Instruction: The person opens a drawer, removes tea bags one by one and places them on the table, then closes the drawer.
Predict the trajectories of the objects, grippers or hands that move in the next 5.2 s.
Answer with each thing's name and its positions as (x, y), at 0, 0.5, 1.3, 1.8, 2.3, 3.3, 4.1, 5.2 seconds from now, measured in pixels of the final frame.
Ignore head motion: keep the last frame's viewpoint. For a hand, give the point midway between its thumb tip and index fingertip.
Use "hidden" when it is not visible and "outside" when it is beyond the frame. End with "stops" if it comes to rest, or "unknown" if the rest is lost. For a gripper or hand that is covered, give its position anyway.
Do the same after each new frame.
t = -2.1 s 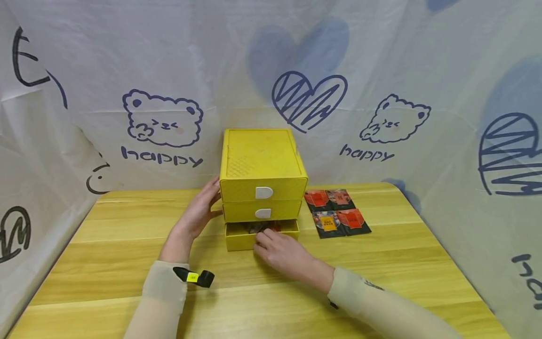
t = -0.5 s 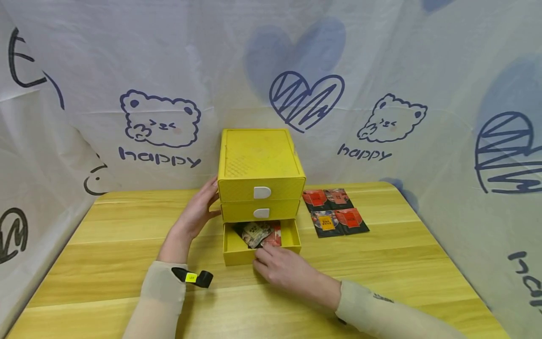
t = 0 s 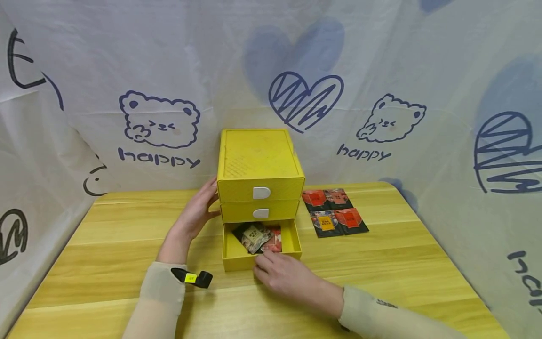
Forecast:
beige and black tea bag: (252, 236) (252, 236) (252, 236) (252, 236) (252, 236) (243, 242) stops
right hand: (259, 261) (259, 271) (257, 278) (258, 260) (257, 242) (248, 251) (247, 250) (247, 240)

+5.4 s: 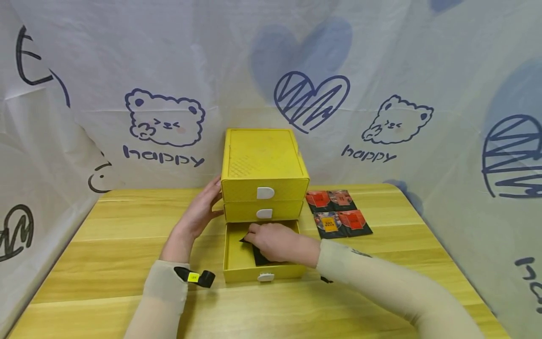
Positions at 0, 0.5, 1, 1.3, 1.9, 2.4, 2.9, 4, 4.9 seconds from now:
beige and black tea bag: (249, 240) (252, 241) (257, 242) (265, 240) (276, 236) (298, 234) (324, 229) (365, 239) (368, 249)
right hand: (250, 237) (256, 236) (259, 236) (263, 237) (282, 234) (302, 231) (327, 227) (365, 238) (366, 247)

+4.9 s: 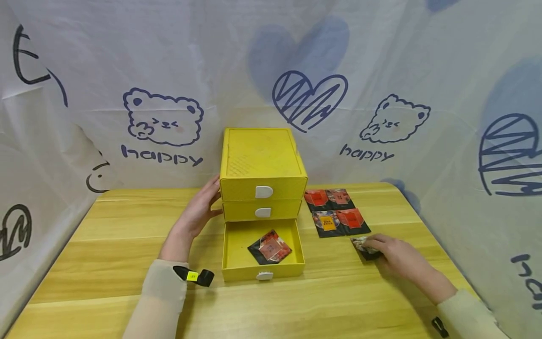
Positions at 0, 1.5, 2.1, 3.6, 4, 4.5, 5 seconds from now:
right hand: (364, 246) (355, 251) (348, 234) (278, 231) (268, 240) (267, 246) (266, 251)

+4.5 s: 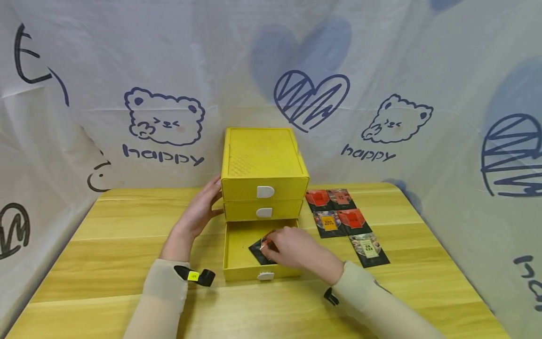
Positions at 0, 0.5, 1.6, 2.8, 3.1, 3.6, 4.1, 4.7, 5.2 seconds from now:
red and black tea bag: (267, 249) (267, 248) (265, 247) (268, 236) (270, 236) (273, 235) (280, 232) (297, 226) (314, 229)
right hand: (268, 246) (267, 251) (266, 252) (269, 235) (271, 234) (274, 233) (282, 230) (297, 227) (313, 230)

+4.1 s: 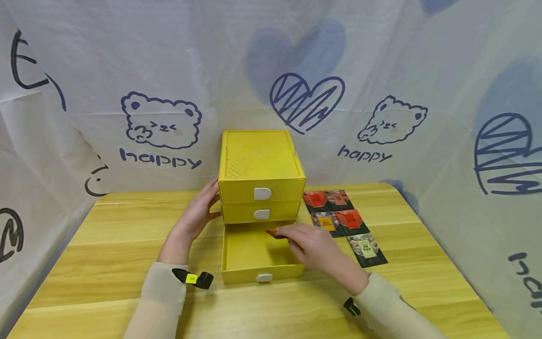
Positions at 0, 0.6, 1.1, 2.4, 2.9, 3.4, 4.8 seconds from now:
red and black tea bag: (278, 234) (294, 227) (311, 231) (334, 245) (334, 246) (335, 249) (339, 253)
right hand: (280, 232) (295, 228) (311, 230) (331, 245) (332, 245) (334, 249) (332, 258)

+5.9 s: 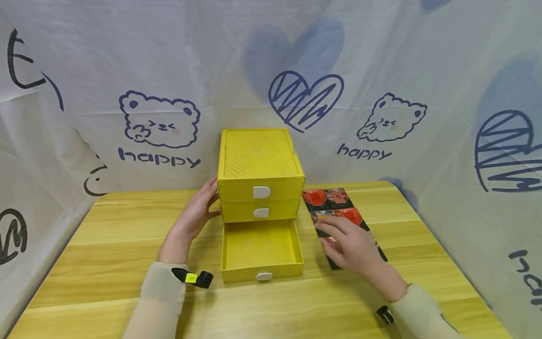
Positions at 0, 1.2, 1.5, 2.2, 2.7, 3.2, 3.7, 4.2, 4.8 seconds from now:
yellow drawer with white tab: (262, 251) (262, 251) (263, 252) (262, 251) (262, 251) (262, 248) (262, 245) (262, 242) (262, 239)
right hand: (314, 229) (258, 273) (256, 278) (259, 277) (259, 274) (258, 269) (258, 262) (258, 256) (258, 248)

